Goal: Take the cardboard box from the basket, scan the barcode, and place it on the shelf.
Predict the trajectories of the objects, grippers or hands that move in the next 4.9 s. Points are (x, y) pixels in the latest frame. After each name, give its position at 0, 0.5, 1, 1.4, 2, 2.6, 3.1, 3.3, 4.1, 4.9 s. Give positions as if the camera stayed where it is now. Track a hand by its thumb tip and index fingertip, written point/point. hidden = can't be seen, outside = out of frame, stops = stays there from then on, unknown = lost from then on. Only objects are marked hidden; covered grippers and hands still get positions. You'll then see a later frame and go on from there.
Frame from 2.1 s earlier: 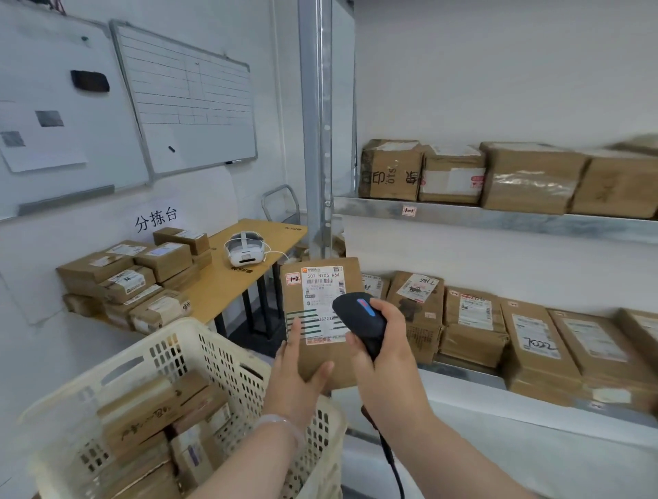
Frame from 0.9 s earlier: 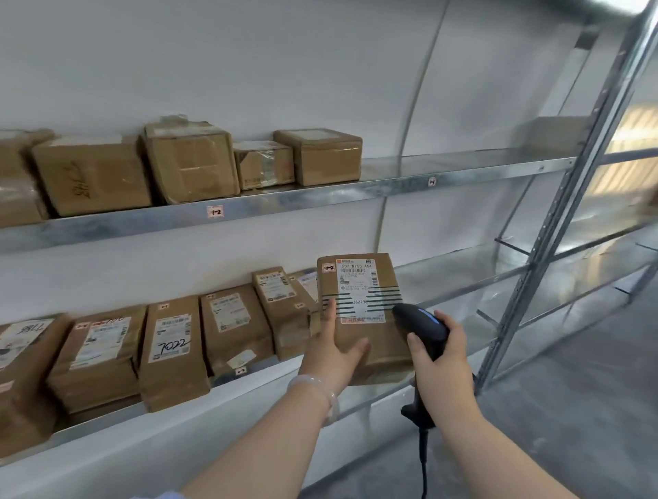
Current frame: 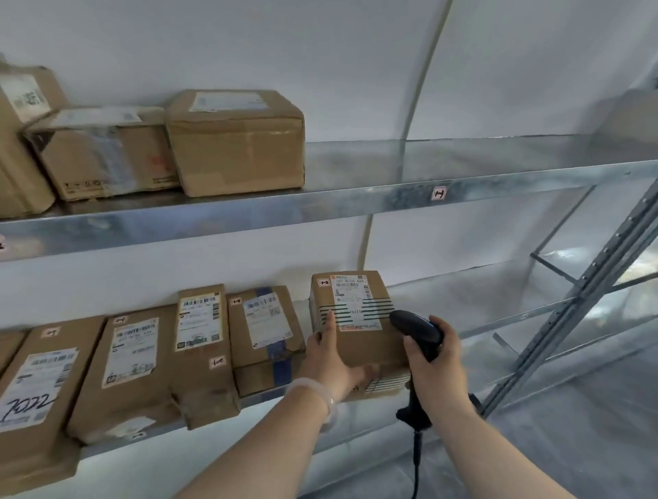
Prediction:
black barcode scanner: (421, 339) (383, 319) (352, 320) outside hidden hidden hidden outside outside hidden
cardboard box with green stripes: (357, 329) (335, 320) stops
left hand: (378, 362)/(330, 308) (357, 340)/(316, 314) (316, 349)/(283, 310) outside unknown
right hand: (408, 338)/(427, 318) (375, 324)/(386, 299) (347, 336)/(355, 301) outside/(37, 482) unknown

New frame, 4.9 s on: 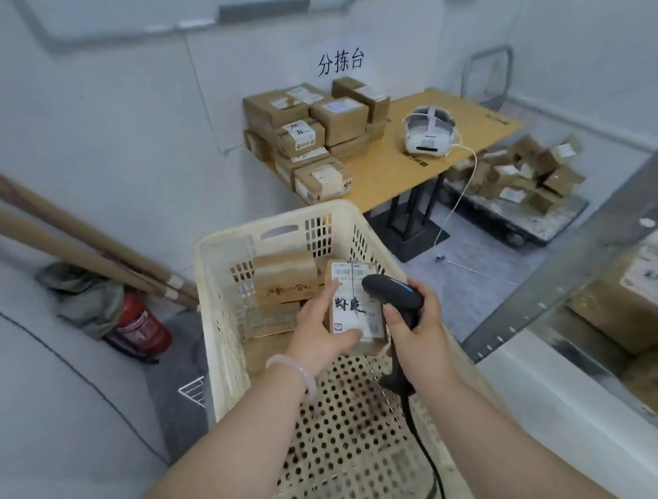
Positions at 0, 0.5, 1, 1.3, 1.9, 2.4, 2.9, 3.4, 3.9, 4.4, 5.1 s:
black barcode scanner: (398, 301) (636, 390) hidden hidden hidden hidden hidden hidden hidden hidden hidden
small box with handwritten white label: (355, 306) (516, 340) outside hidden hidden hidden hidden hidden hidden hidden hidden
left hand: (360, 331)/(338, 277) (524, 400)/(511, 308) outside unknown
right hand: (385, 304)/(405, 280) (592, 385)/outside unknown

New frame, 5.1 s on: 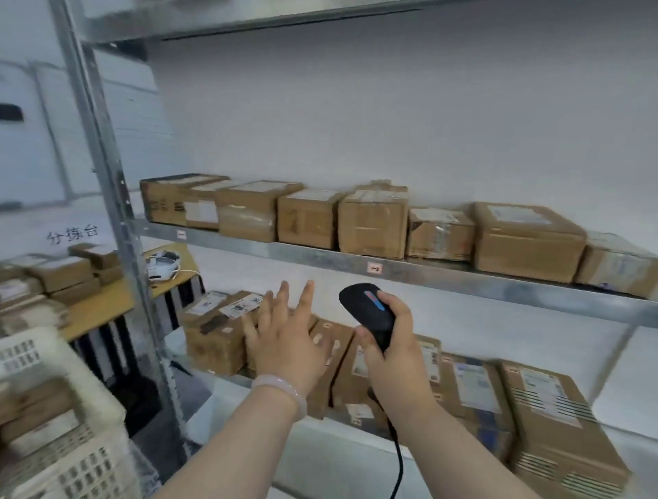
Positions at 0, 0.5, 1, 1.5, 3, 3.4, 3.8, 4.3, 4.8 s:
black barcode scanner: (371, 314) (50, 381) outside outside outside (22, 344) (54, 343) (57, 334) (67, 328)
long cardboard box with clear tape: hidden outside outside outside outside outside outside (2, 360) (22, 347)
left hand: (331, 321)/(307, 276) (35, 400)/outside outside outside outside outside outside outside outside
right hand: (357, 328)/(376, 295) (46, 400)/(36, 365) outside outside outside (17, 348)/(24, 331) (46, 347)/(59, 328) (56, 333)/(61, 317) (62, 328)/(80, 311)

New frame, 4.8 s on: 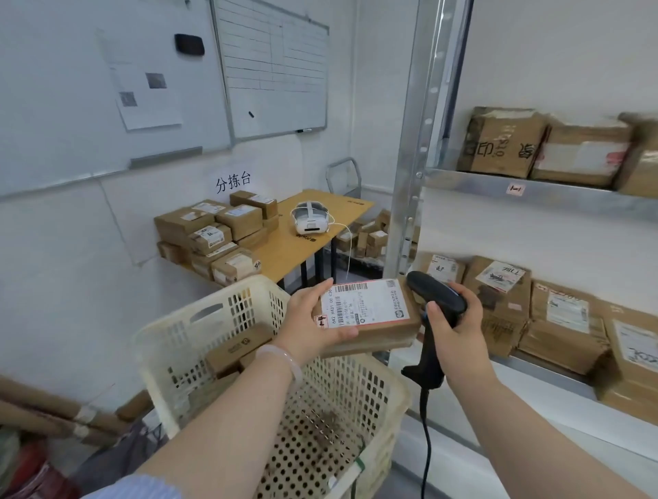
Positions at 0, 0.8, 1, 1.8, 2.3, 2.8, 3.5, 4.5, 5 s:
black barcode scanner: (438, 302) (451, 297) (461, 296) outside hidden hidden hidden hidden hidden
long cardboard box with clear tape: (368, 315) (398, 281) (410, 282) (550, 317) outside hidden hidden hidden outside
left hand: (356, 330)/(331, 278) (397, 301)/(369, 247) (409, 302)/(382, 248) (543, 339)/(514, 270) outside unknown
right hand: (431, 301)/(451, 283) (432, 304)/(463, 275) (443, 303)/(475, 274) (657, 361)/outside unknown

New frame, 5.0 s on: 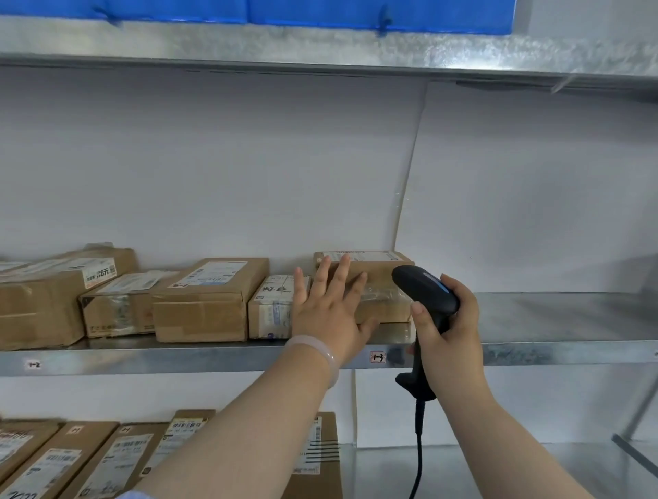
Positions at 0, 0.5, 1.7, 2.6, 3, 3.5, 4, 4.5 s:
black barcode scanner: (428, 296) (316, 369) hidden outside outside outside outside outside
left hand: (376, 310)/(364, 266) (274, 371)/(262, 317) unknown
right hand: (415, 302)/(441, 279) (305, 392)/(328, 351) unknown

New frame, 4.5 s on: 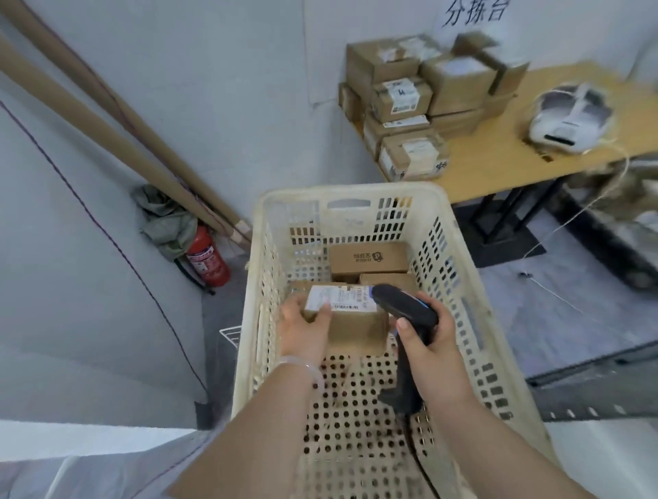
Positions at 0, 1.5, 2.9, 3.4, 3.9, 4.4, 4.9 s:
small box with blue-cornered label: (347, 319) outside hidden hidden hidden hidden hidden
left hand: (325, 301)/(307, 291) outside unknown

